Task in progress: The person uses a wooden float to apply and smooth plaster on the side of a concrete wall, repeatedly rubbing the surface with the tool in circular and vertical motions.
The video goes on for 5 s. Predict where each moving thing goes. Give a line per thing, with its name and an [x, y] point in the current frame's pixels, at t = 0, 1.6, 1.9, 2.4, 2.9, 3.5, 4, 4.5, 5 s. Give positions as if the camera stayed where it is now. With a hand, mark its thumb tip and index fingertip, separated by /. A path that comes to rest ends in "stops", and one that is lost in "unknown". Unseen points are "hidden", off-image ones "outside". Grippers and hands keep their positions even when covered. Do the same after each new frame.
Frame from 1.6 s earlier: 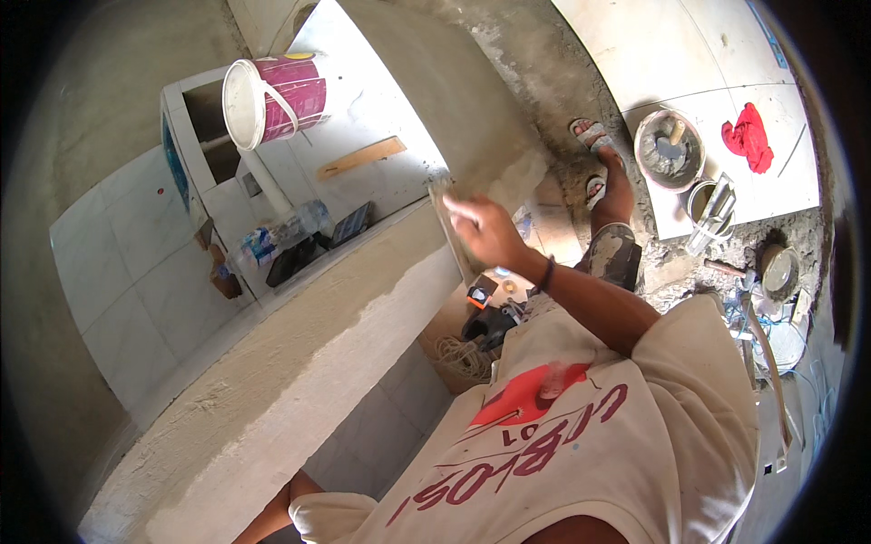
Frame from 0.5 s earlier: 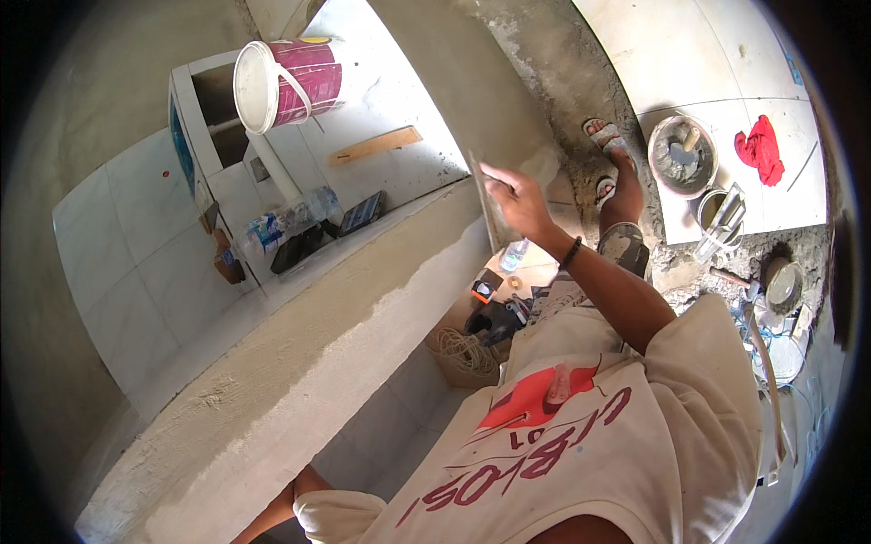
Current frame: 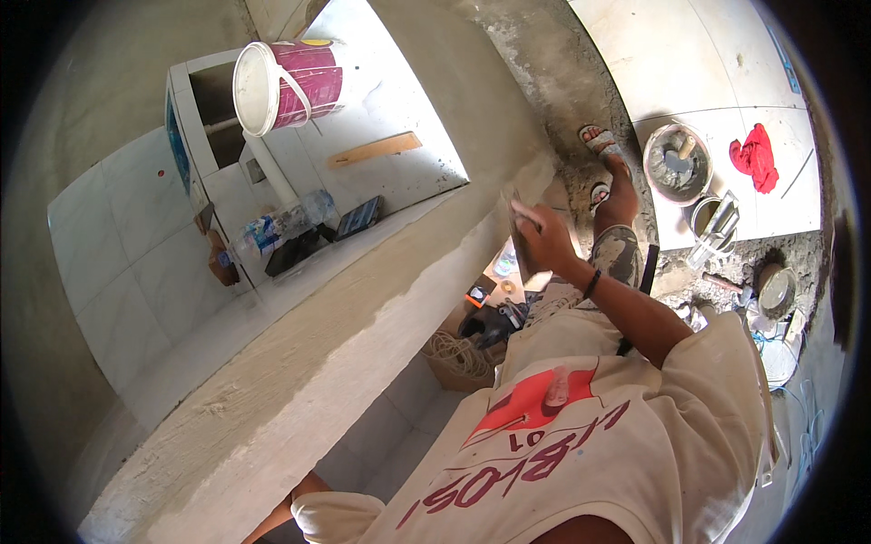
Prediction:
wooden plastering float: [524, 248] [437, 304] [276, 405] [300, 320] [375, 261] [142, 476] hidden hidden hidden
right hand: [517, 224]/[508, 204] [444, 307]/[425, 282] [309, 407]/[270, 414] [329, 309]/[268, 311] [394, 261]/[349, 266] [142, 466]/[99, 468] unknown

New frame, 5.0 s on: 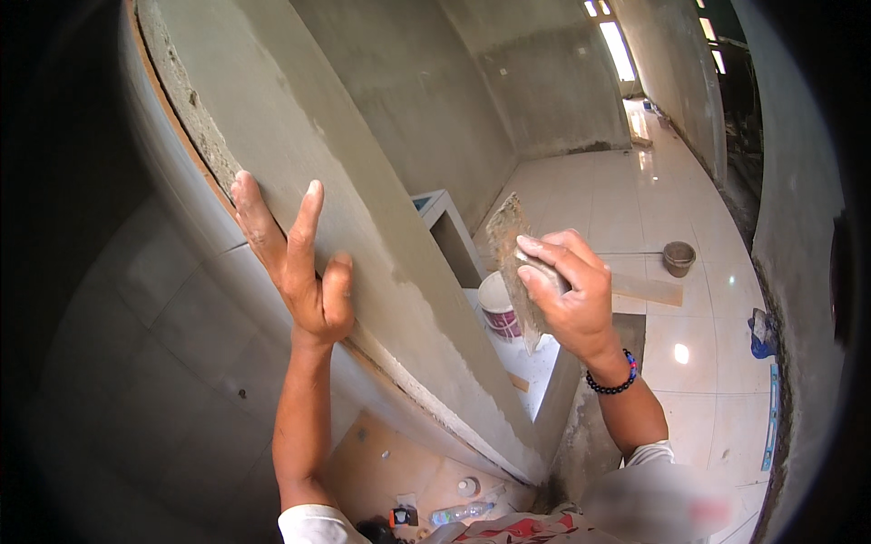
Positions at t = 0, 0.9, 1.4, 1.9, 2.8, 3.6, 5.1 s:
wooden plastering float: [519, 269] [531, 284] [541, 285] [558, 304] [618, 450] [618, 462] [612, 493]
left hand: [336, 266]/[320, 186] [499, 299]/[470, 260] [501, 284]/[500, 281] [521, 302]/[520, 293] [541, 440]/[551, 436] [541, 475]/[536, 476] [423, 407]/[359, 380]
right hand: [525, 274]/[524, 244] [539, 311]/[535, 280] [545, 313]/[545, 280] [563, 320]/[572, 288] [625, 432]/[619, 427] [619, 437]/[609, 430] [621, 501]/[615, 493]

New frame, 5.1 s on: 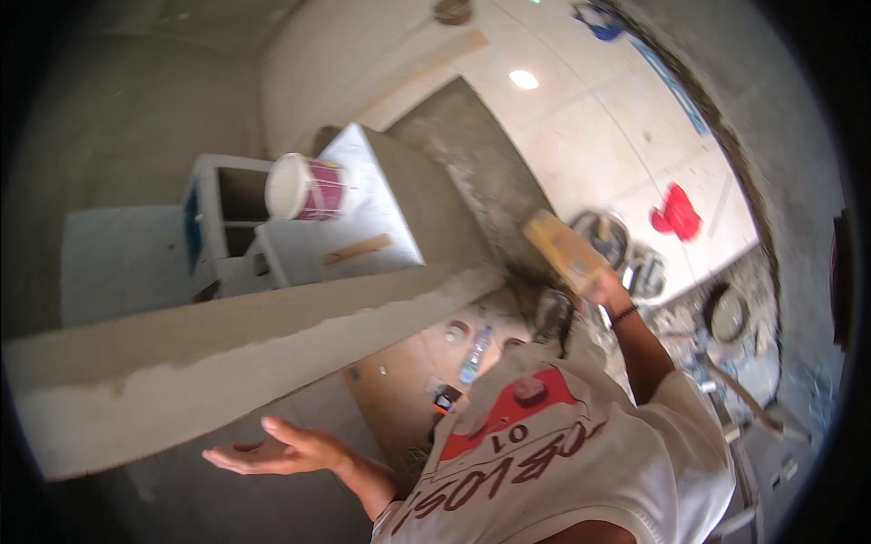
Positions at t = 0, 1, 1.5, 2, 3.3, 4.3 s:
wooden plastering float: [566, 254] [613, 275] [611, 271] [610, 275] hidden hidden
left hand: [259, 420]/[208, 451] [251, 358]/[210, 401] [264, 327]/[217, 371] [260, 319]/[210, 366] [309, 333]/[264, 385] [312, 331]/[269, 377]
right hand: [583, 256]/[570, 251] [618, 269]/[619, 272] [610, 262]/[615, 265] [613, 267]/[611, 266] unknown

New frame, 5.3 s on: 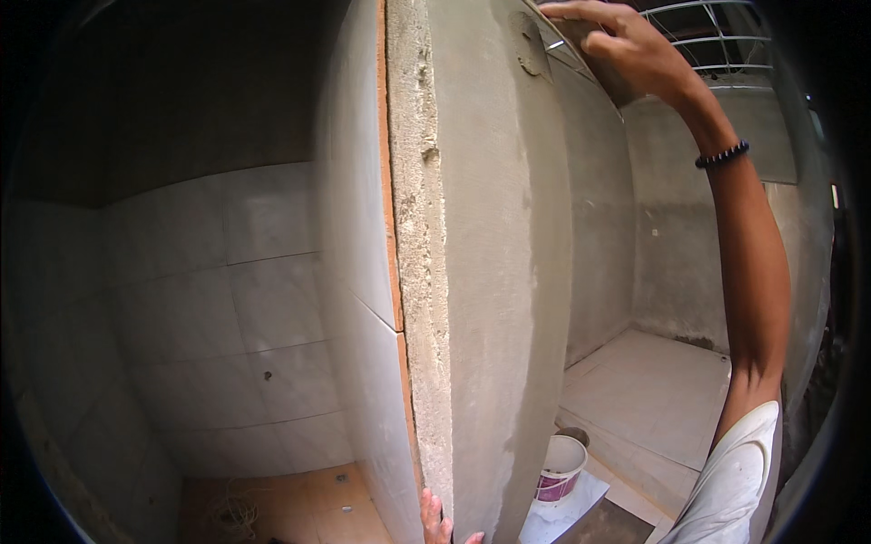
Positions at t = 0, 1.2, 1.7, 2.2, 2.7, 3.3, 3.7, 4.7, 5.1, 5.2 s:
wooden plastering float: [596, 57] [579, 13] [549, 56] outside [565, 150] [632, 246] [585, 272] [632, 197] [565, 336] [561, 397]
left hand: [475, 533]/[448, 507] [441, 530]/[456, 505] [436, 536]/[449, 508] [478, 528]/[454, 501] [478, 535]/[448, 512] [469, 535]/[438, 507] [470, 537]/[438, 512] [467, 536]/[433, 517] [465, 541]/[439, 522] [466, 539]/[440, 519]
right hand: [602, 42]/[548, 6] [592, 0]/outside [588, 50]/[529, 24] outside [606, 152]/[557, 132] [662, 271]/[630, 220] [606, 288]/[580, 267] [642, 183]/[613, 145] [588, 345]/[566, 278] [576, 424]/[558, 367]

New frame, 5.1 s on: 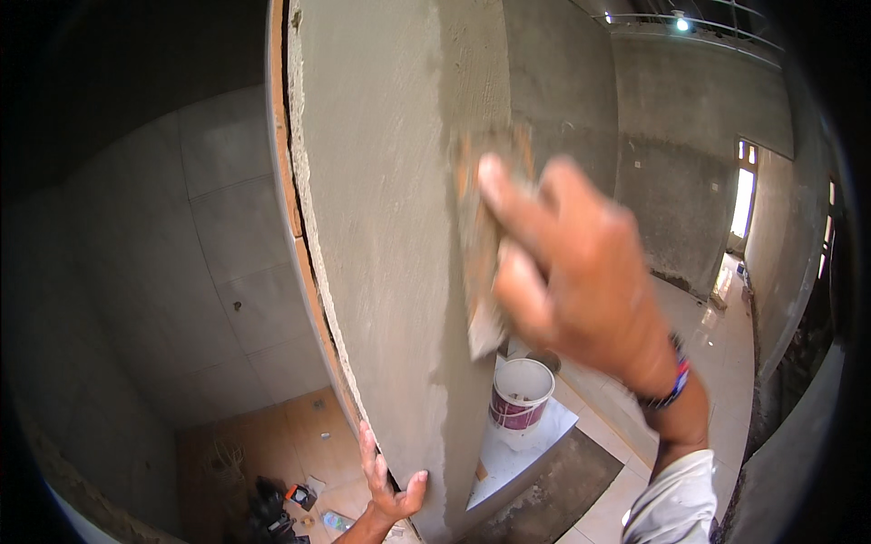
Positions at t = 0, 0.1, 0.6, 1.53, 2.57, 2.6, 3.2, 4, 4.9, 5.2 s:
wooden plastering float: [490, 238] [491, 316] [534, 99] [566, 390] [550, 313] [536, 316] [526, 336] [550, 317] [537, 324] [473, 337]
left hand: [415, 473]/[379, 454] [416, 472]/[380, 452] [415, 472]/[374, 450] [414, 470]/[376, 450] [413, 468]/[377, 449] [413, 469]/[377, 450] [413, 469]/[376, 448] [412, 468]/[376, 447] [421, 488]/[375, 448] [427, 496]/[375, 450]
right hand: [522, 252]/[488, 164] [512, 351]/[485, 278] [546, 56]/[504, 13] [598, 396]/[561, 341] [570, 327]/[557, 258] [557, 330]/[544, 256] [559, 358]/[532, 283] [571, 336]/[554, 258] [556, 346]/[541, 267] [496, 371]/[481, 305]

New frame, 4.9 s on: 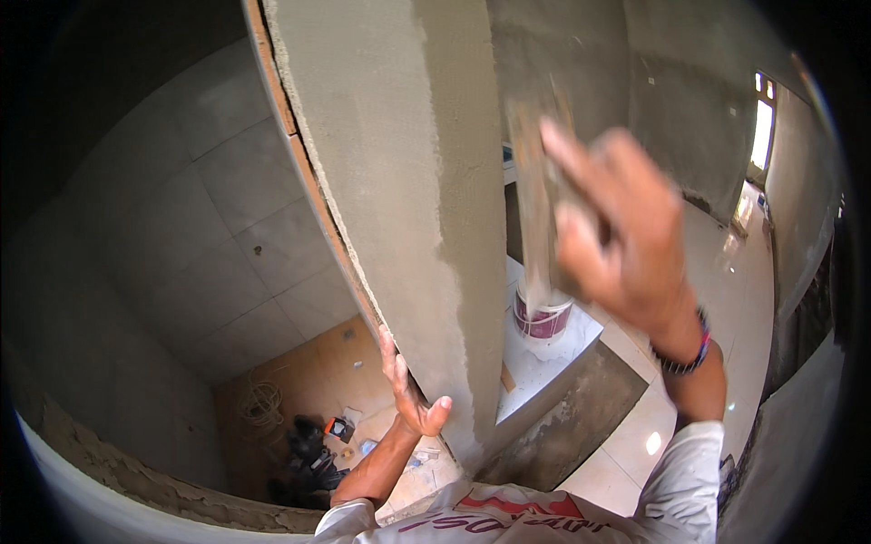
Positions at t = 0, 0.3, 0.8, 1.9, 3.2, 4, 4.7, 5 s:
wooden plastering float: [547, 197] [483, 220] [529, 414] [556, 304] [487, 374] [480, 305] outside outside
left hand: [446, 398]/[396, 356] [452, 406]/[396, 358] [450, 401]/[395, 358] [440, 387]/[395, 362] [396, 382]/[352, 318] [409, 371]/[367, 312] [415, 361]/[379, 311] [420, 360]/[379, 318]
right hand: [571, 223]/[543, 135] [511, 258]/[488, 184] [537, 414]/[528, 377] [564, 326]/[553, 288] [496, 387]/[493, 339] [488, 335]/[478, 271] unknown

